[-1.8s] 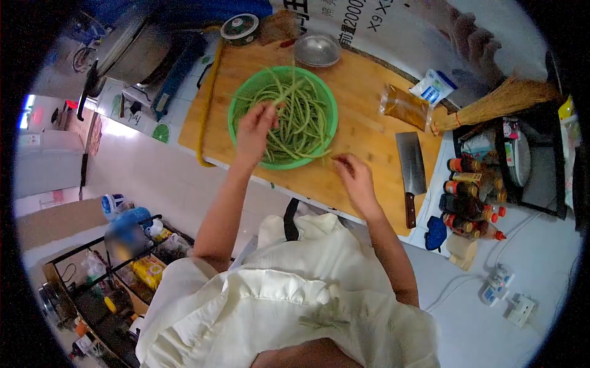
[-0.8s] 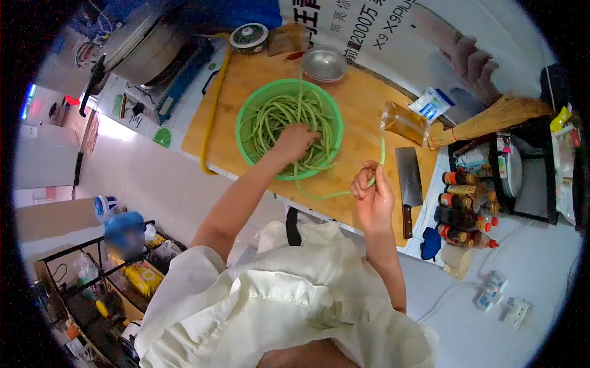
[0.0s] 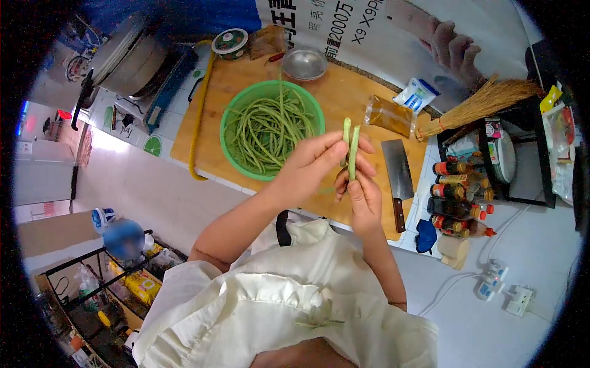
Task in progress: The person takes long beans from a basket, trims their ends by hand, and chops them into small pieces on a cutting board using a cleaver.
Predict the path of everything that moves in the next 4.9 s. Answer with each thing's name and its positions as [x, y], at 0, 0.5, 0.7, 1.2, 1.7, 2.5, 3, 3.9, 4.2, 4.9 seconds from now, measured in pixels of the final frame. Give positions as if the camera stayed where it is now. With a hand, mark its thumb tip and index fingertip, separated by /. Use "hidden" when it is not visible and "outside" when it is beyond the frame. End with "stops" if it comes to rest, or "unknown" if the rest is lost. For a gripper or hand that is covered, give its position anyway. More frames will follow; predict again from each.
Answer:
bunch of long green beans: [351, 166] [354, 195] [363, 206] [447, 209] [408, 166] [424, 208] [420, 209] [415, 194] [385, 152] [353, 148]
left hand: [346, 143]/[365, 152] [317, 103]/[313, 105] [285, 92]/[276, 94] [290, 100]/[282, 96] [376, 165]/[382, 155] [292, 143]/[301, 132] [278, 137]/[286, 132] [291, 94]/[291, 98] [342, 95]/[351, 100] [364, 130]/[383, 135]
right hand: [352, 182]/[335, 172] [371, 170]/[358, 182] [395, 175]/[380, 188] [525, 242]/[512, 240] [425, 158]/[411, 156] [475, 206]/[463, 202] [469, 202]/[456, 204] [445, 183]/[436, 176] [380, 151]/[377, 146] [351, 152]/[360, 136]

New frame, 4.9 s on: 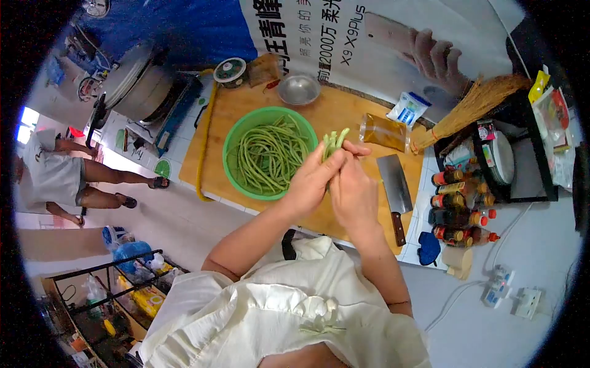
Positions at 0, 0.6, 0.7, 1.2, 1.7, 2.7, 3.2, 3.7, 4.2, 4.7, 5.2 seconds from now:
bunch of long green beans: [331, 164] [335, 167] [333, 172] [339, 186] [357, 193] [329, 183] [397, 198] [407, 216] [389, 217] [343, 186] [403, 195]
left hand: [336, 146]/[357, 149] [327, 139]/[345, 156] [324, 135]/[343, 155] [331, 146]/[348, 164] [351, 185]/[359, 182] [267, 268]/[268, 265] [275, 211]/[269, 205] [287, 193]/[283, 187] [307, 177]/[305, 170] [331, 178]/[331, 170] [286, 162]/[291, 158]
right hand: [330, 167]/[339, 152] [333, 178]/[334, 165] [332, 181]/[333, 164] [342, 188]/[344, 159] [349, 198]/[347, 194] [302, 152]/[311, 159] [415, 157]/[408, 164] [442, 180]/[434, 187] [415, 185]/[407, 193] [332, 188]/[331, 174] [445, 176]/[429, 178]

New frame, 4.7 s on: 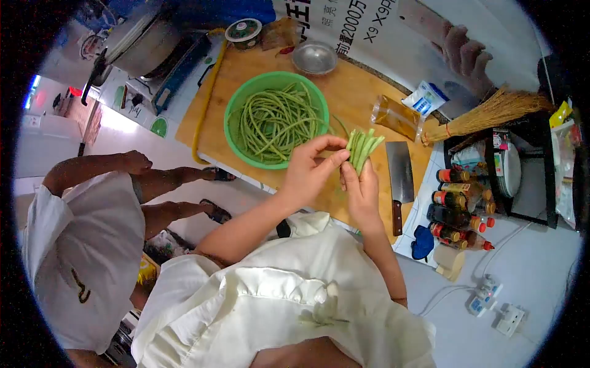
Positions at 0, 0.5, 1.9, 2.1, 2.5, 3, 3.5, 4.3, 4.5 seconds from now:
green plastic basket: [277, 120] [277, 120] [277, 120] [277, 120] [275, 120] [263, 106] [244, 92] stops
bunch of long green beans: [356, 166] [416, 187] [366, 136] [353, 145] [450, 132] [492, 189] [375, 154] [385, 171] [369, 188]
left hand: [345, 155]/[346, 147] [296, 131]/[302, 128] [343, 132]/[341, 123] [339, 145]/[343, 130] [305, 165]/[300, 141] [288, 150]/[287, 130] [349, 163]/[350, 115] [319, 157]/[326, 147] [325, 163]/[332, 160]
right hand: [343, 166]/[343, 151] [462, 177]/[445, 175] [346, 140]/[344, 130] [352, 134]/[348, 127] [532, 150]/[522, 147] [558, 215]/[549, 211] [474, 126]/[448, 124] [473, 184]/[462, 186] [452, 191]/[441, 195]

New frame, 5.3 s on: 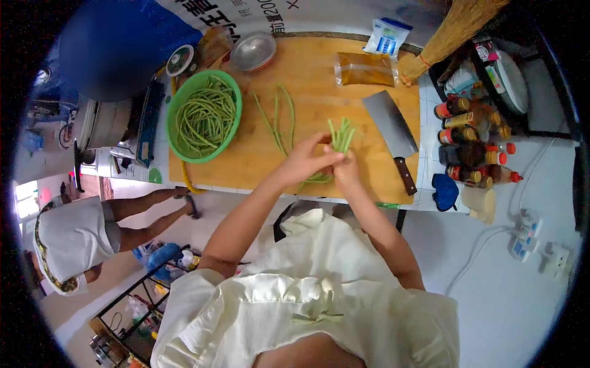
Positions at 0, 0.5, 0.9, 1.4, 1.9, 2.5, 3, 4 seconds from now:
bunch of long green beans: [316, 173] [298, 169] [297, 177] [303, 174] [309, 175] [318, 173] [317, 170] [299, 161]
left hand: [337, 153]/[335, 144] [336, 144]/[338, 131] [343, 146]/[338, 126] [356, 151]/[354, 131] [357, 152]/[350, 133] [372, 166]/[371, 144] [364, 180]/[359, 169] [344, 142]/[349, 135]
right hand: [324, 148]/[323, 147] [344, 149]/[352, 145] [334, 137]/[342, 136] [357, 137]/[354, 122] [353, 143]/[347, 131] [371, 150]/[367, 144] [396, 154]/[391, 152] [345, 154]/[344, 150]

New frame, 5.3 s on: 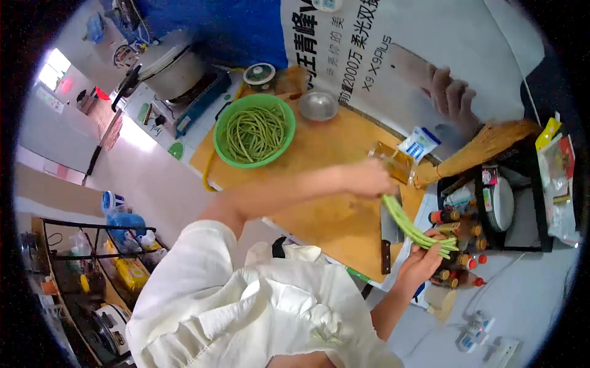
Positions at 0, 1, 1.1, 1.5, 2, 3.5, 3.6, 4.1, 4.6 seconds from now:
cleaver with wooden handle: [390, 228] [390, 228] [390, 228] [390, 228] [390, 219] [387, 237] [387, 236] [383, 232] [373, 230]
bunch of long green beans: [398, 214] [300, 193] [305, 197] [308, 199] [278, 183] [314, 208] stops
left hand: [377, 198]/[381, 193] [315, 221]/[329, 203] [327, 226]/[341, 209] [332, 220]/[343, 210] [307, 185]/[305, 173] [343, 174]/[348, 165] [336, 163]/[340, 156] [352, 225]/[353, 213] [350, 225]/[353, 218]
right hand: [438, 242]/[434, 234] [332, 217]/[331, 216] [336, 217]/[334, 218] [369, 235]/[377, 234] [381, 248]/[396, 238] [380, 261]/[388, 261] [379, 262]/[387, 260] [379, 258]/[385, 252] [371, 255]/[374, 254]

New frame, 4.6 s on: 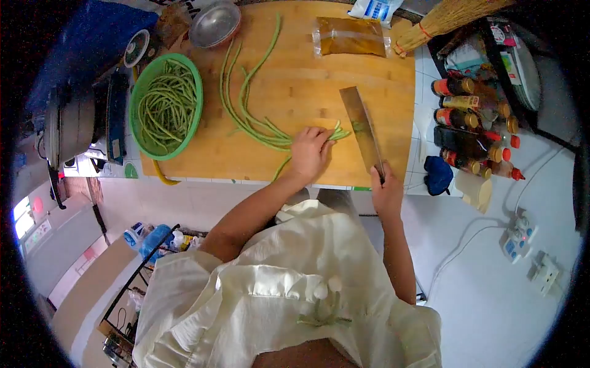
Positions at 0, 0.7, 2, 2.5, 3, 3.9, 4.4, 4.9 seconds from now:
cleaver with wooden handle: [364, 135] [343, 133] [346, 133] [331, 117] [348, 126] [326, 126] [341, 135] [327, 114]
left hand: [331, 143]/[330, 132] [332, 144]/[335, 132] [333, 142]/[329, 139] [332, 143]/[328, 140] [328, 145]/[329, 140] [328, 144]/[329, 141] stops
right hand: [374, 171]/[378, 166] [364, 168]/[368, 162] [361, 169]/[365, 168] [348, 155]/[352, 155] [357, 162]/[362, 164] [346, 161]/[349, 160] [351, 171]/[357, 172] [341, 153]/[343, 156]

